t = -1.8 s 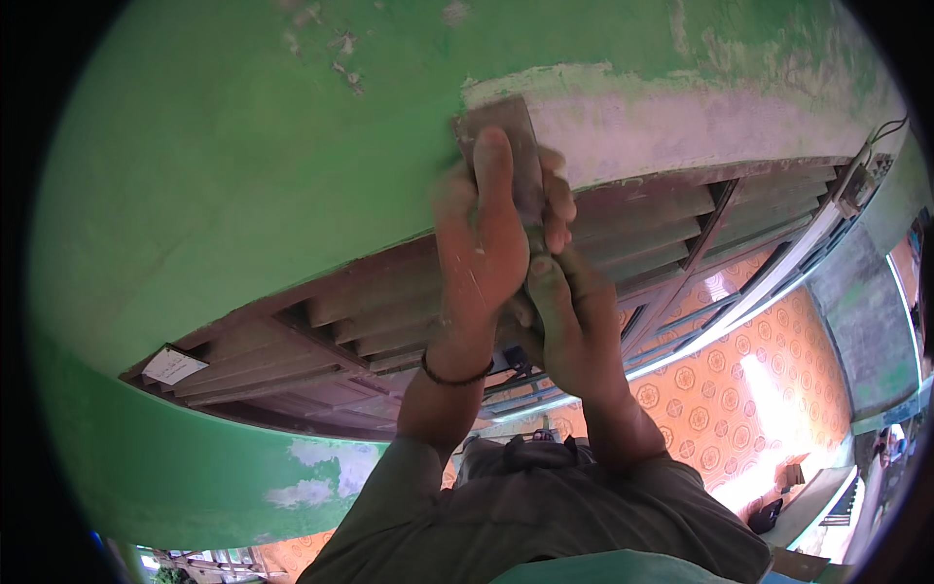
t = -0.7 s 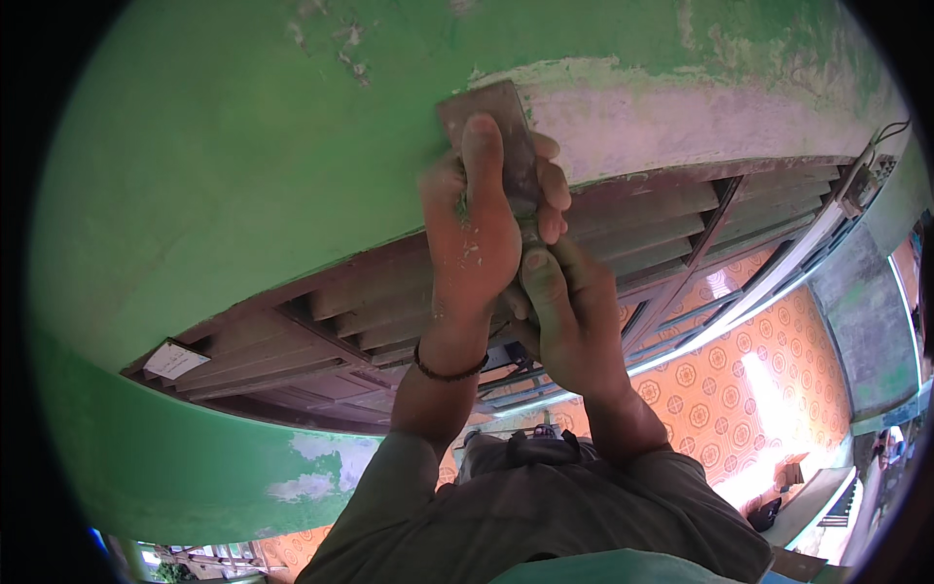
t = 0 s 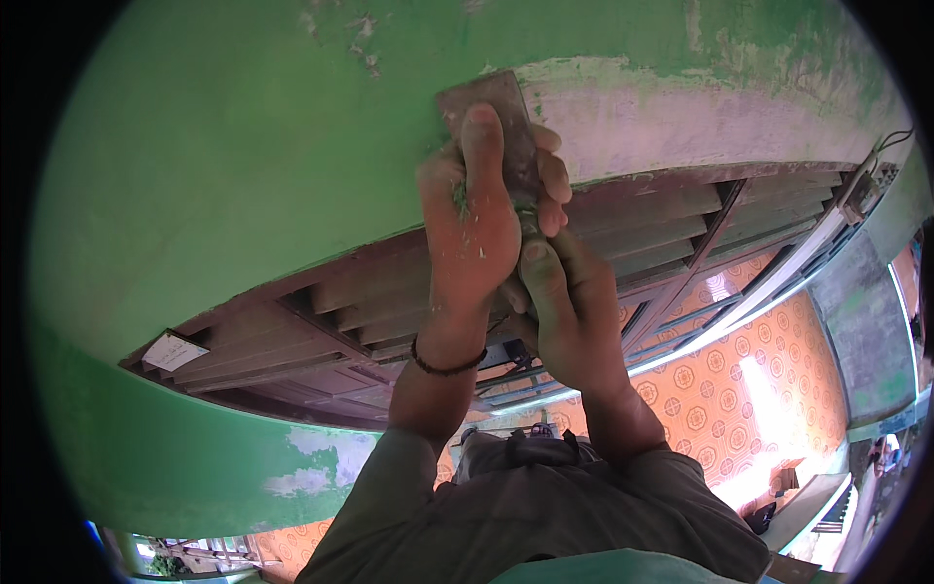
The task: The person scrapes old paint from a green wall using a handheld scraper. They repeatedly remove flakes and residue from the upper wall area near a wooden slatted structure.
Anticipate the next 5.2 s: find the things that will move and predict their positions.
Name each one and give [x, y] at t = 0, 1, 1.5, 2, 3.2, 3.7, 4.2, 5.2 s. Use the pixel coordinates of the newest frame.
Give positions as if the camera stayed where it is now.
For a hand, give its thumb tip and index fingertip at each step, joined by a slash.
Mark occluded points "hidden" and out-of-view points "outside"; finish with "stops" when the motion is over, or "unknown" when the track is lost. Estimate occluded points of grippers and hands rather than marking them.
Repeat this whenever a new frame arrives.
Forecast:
metal paint scraper with gray-yellow handle: [524, 212] [529, 243] [534, 240] [540, 228] [478, 392] [525, 351] [529, 399] [464, 434]
left hand: [477, 124]/[542, 163] [481, 127]/[545, 170] [497, 115]/[556, 162] [503, 109]/[561, 151] [417, 417]/[434, 415] [431, 466]/[427, 465] [505, 366]/[519, 363] [409, 360]/[430, 350]
right hand: [536, 269]/[519, 283] [533, 259]/[511, 278] [540, 252]/[519, 271] [540, 250]/[522, 273] [496, 403]/[488, 393] [531, 369]/[520, 356] [531, 413]/[523, 404] [417, 398]/[424, 373]

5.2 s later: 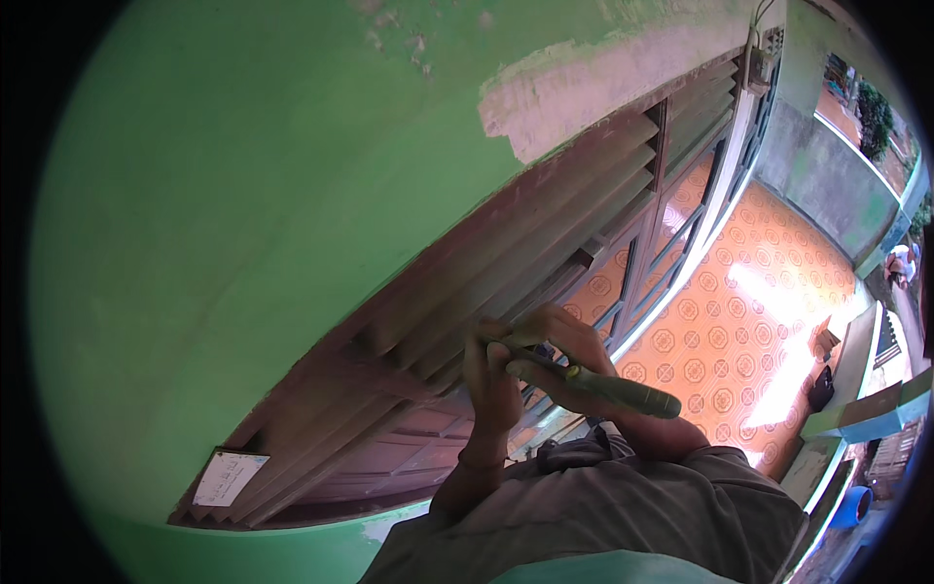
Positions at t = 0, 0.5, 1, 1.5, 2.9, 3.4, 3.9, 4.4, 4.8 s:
metal paint scraper with gray-yellow handle: [575, 377] [501, 217] [490, 195] [482, 195] [514, 151] [506, 110] [492, 164] [542, 122] [570, 98]
left hand: [494, 341]/[503, 330] [428, 279]/[428, 245] [354, 266]/[372, 225] [368, 251]/[382, 218] [356, 260]/[373, 222] stops
right hand: [520, 368]/[518, 338] [486, 170]/[481, 127] [473, 147]/[482, 107] [487, 111]/[494, 67] [505, 107]/[481, 72] [494, 92]/[473, 55] [490, 84]/[468, 51] [522, 69]/[515, 55] [531, 60]/[531, 50]

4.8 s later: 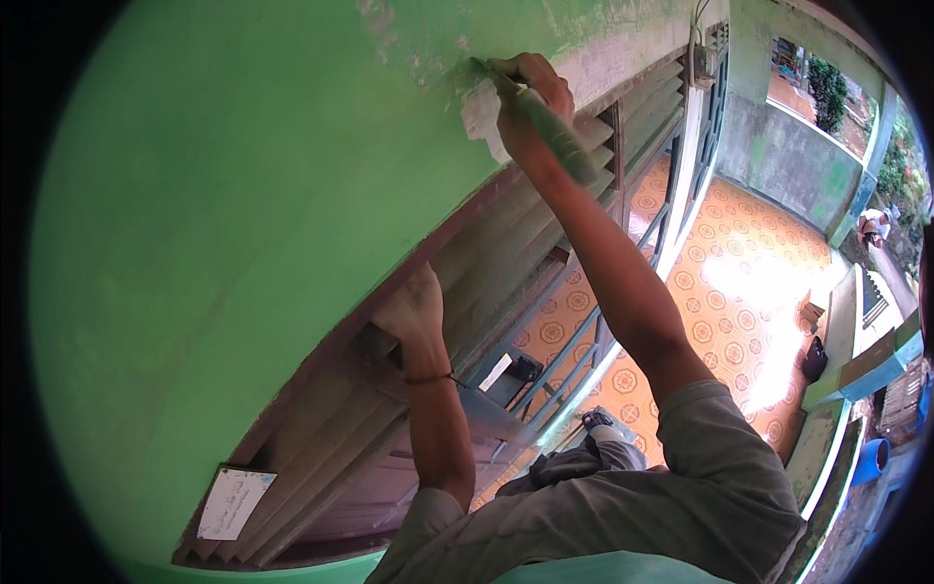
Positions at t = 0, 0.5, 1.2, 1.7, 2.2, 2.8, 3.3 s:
metal paint scraper with gray-yellow handle: [534, 108] [520, 127] [553, 65] [555, 71] [552, 87] [569, 58] [559, 87]
right hand: [500, 80]/[499, 72] [501, 66]/[505, 68] [522, 58]/[528, 62] [524, 47]/[529, 57] [529, 49]/[534, 54] [539, 42]/[546, 51] [541, 45]/[548, 52]

